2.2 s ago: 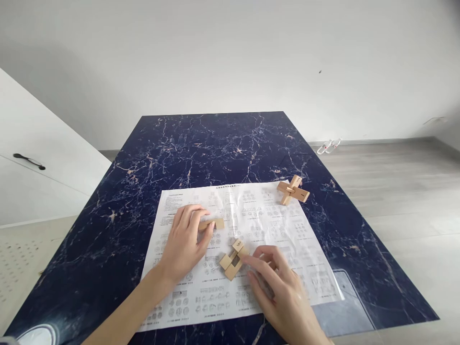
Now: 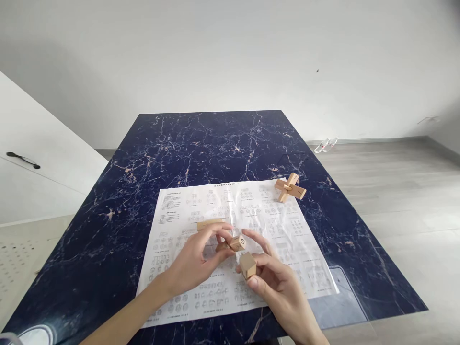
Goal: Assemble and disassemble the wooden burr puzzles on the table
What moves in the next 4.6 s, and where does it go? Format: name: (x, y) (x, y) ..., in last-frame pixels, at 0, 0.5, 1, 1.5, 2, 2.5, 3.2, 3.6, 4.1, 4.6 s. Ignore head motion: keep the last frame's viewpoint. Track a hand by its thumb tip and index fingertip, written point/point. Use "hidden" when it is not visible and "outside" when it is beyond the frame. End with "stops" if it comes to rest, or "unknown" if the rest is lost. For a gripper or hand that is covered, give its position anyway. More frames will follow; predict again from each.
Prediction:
light notched wooden piece marked 1: (232, 245) (238, 243) (238, 263) (233, 240) (217, 234) (205, 239) (223, 247) (234, 256) (237, 260) (239, 260)
light notched wooden piece marked 3: (248, 265) (246, 255) (248, 240) (262, 244) (259, 257) (257, 263) (256, 258) (240, 266) stops
left hand: (234, 249)/(234, 233) (233, 257)/(235, 243) (236, 259)/(238, 260) (225, 246)/(230, 236) (212, 223)/(223, 231) (215, 226)/(227, 225) (235, 259)/(236, 260) (239, 271)/(243, 254) (243, 285)/(249, 259) (237, 268)/(252, 263)
right hand: (247, 276)/(240, 276) (246, 267)/(241, 262) (246, 271)/(238, 262) (264, 267)/(265, 255) (265, 263)/(267, 251) (270, 262)/(262, 260) (267, 261)/(262, 257) (245, 274)/(246, 265) (243, 273)/(246, 270) (239, 275)/(244, 279)

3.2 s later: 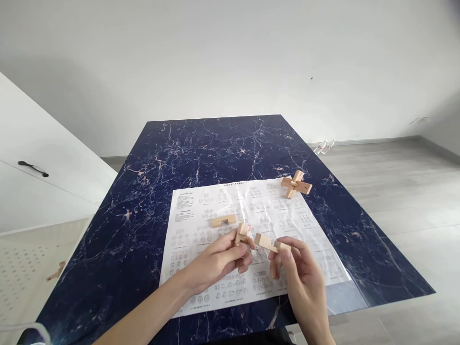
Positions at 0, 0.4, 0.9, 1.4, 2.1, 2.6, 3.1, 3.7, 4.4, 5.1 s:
light notched wooden piece marked 2: (224, 220) (224, 220) (224, 220) (224, 220) (224, 220) (224, 220) (224, 220) (241, 233) (264, 249) (265, 248)
light notched wooden piece marked 1: (241, 236) (251, 245) (255, 247) (257, 245) (258, 250) (261, 251) (268, 265) (222, 216) (244, 232) (242, 229)
light notched wooden piece marked 3: (272, 245) (256, 255) (256, 254) (254, 253) (254, 254) (255, 253) (264, 253) (222, 214) (244, 230) (241, 225)
left hand: (254, 245)/(254, 247) (257, 256)/(258, 243) (263, 267)/(265, 246) (256, 252)/(269, 249) (260, 253)/(268, 255) (262, 252)/(271, 258) (272, 287)/(275, 247) (223, 222)/(229, 204) (250, 239)/(251, 225) (251, 243)/(245, 218)
right hand: (283, 247)/(276, 245) (262, 261)/(262, 254) (261, 258)/(263, 257) (258, 261)/(261, 265) (257, 261)/(259, 274) (260, 261)/(259, 275) (278, 251)/(278, 294) (264, 254)/(267, 281) (260, 253)/(261, 236) (265, 252)/(261, 247)

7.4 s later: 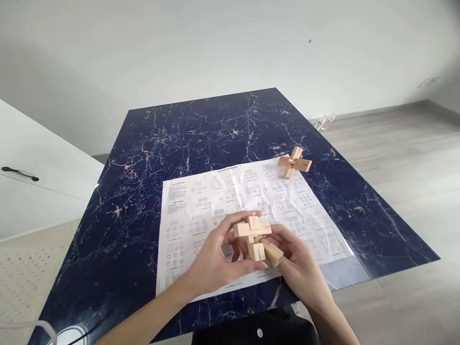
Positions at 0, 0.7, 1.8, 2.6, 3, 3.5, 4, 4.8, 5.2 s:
light notched wooden piece marked 2: (269, 251) (260, 230) (256, 229) (257, 240) (256, 238) (258, 245) (258, 248) (267, 277) (263, 262)
light notched wooden piece marked 1: (254, 239) (248, 227) (249, 232) (254, 244) (254, 244) (256, 250) (256, 255) (261, 265) (260, 248)
light notched wooden piece marked 3: (252, 229) (246, 220) (247, 223) (246, 234) (246, 234) (249, 238) (253, 243) (255, 269) (254, 250)
left hand: (270, 268)/(259, 217) (264, 248)/(248, 209) (262, 253)/(252, 211) (264, 268)/(260, 224) (267, 268)/(262, 224) (268, 285)/(266, 232) (268, 291)/(267, 236) (267, 286)/(276, 248) (264, 274)/(266, 226)
right hand: (261, 240)/(254, 233) (263, 235)/(255, 224) (266, 238)/(260, 225) (265, 244)/(257, 232) (265, 245)/(260, 231) (269, 238)/(262, 238) (265, 243)/(257, 252) (267, 248)/(279, 279) (269, 240)/(273, 273)

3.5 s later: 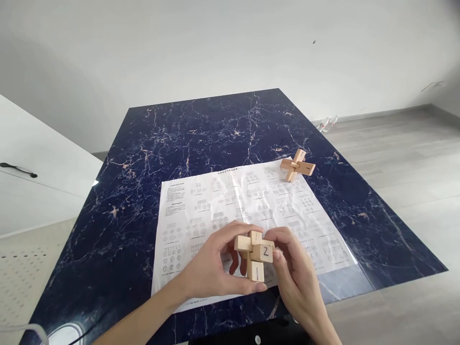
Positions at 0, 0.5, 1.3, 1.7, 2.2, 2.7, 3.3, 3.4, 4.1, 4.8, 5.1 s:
light notched wooden piece marked 2: (259, 252) (259, 255) (268, 288) (264, 270) (303, 208) (313, 193) stops
light notched wooden piece marked 1: (257, 258) (257, 263) (262, 274) (261, 256) (302, 203) (312, 190) stops
light notched wooden piece marked 3: (250, 244) (253, 250) (256, 278) (255, 258) (302, 205) (313, 191) stops
left hand: (269, 296)/(268, 238) (269, 302)/(269, 243) (268, 297)/(279, 258) (265, 283)/(268, 233) (257, 253)/(247, 215) (252, 250)/(254, 228) (254, 275)/(258, 282) (256, 277)/(257, 285) (256, 273)/(261, 276) stops
right hand: (271, 246)/(263, 245) (266, 250)/(257, 259) (268, 256)/(280, 288) (271, 247)/(274, 282) (310, 209)/(295, 215) (314, 204)/(307, 211) (265, 257)/(263, 264) stops

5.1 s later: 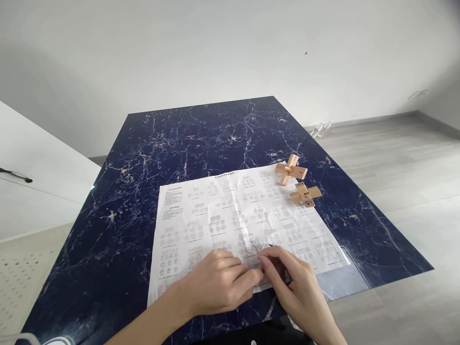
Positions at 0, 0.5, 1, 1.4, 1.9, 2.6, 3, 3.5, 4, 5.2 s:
darker flat-slat wooden cross puzzle: (291, 170) (291, 170) (291, 170) (291, 170) (291, 170) (291, 170) (291, 170) (291, 170) (291, 170) (224, 202)
left hand: (255, 277)/(254, 280) (256, 277)/(254, 281) (255, 275)/(254, 280) (255, 277)/(255, 279) (255, 275)/(254, 280) (256, 276)/(255, 279) (256, 277)/(255, 279) (255, 276)/(255, 280) (254, 278)/(253, 279) (236, 243)/(201, 195)
right hand: (262, 259)/(260, 267) (262, 258)/(260, 266) (262, 258)/(260, 267) (262, 258)/(260, 266) (262, 258)/(260, 267) (263, 258)/(261, 267) (263, 258)/(261, 266) (263, 258)/(260, 266) (287, 223)/(284, 216) (233, 200)/(236, 197)

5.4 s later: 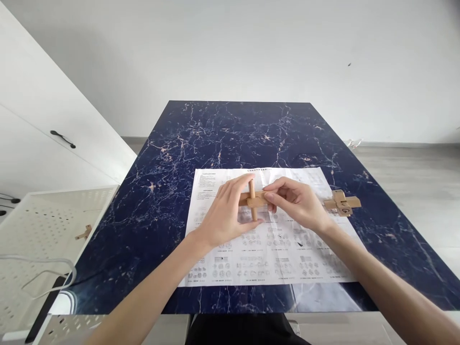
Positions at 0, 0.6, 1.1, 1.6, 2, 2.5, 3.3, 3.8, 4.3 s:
left hand: (263, 224)/(258, 177) (260, 228)/(260, 185) (262, 227)/(263, 183) (268, 229)/(262, 184) (269, 227)/(261, 182) (272, 232)/(262, 182) (263, 200)/(256, 184) (275, 241)/(260, 176) (275, 236)/(268, 191)
right hand: (265, 194)/(264, 194) (266, 202)/(266, 204) (267, 203)/(265, 203) (270, 198)/(268, 200) (269, 193)/(269, 199) (269, 194)/(270, 201) (267, 207)/(265, 203) (271, 202)/(269, 204) (272, 205)/(269, 206)

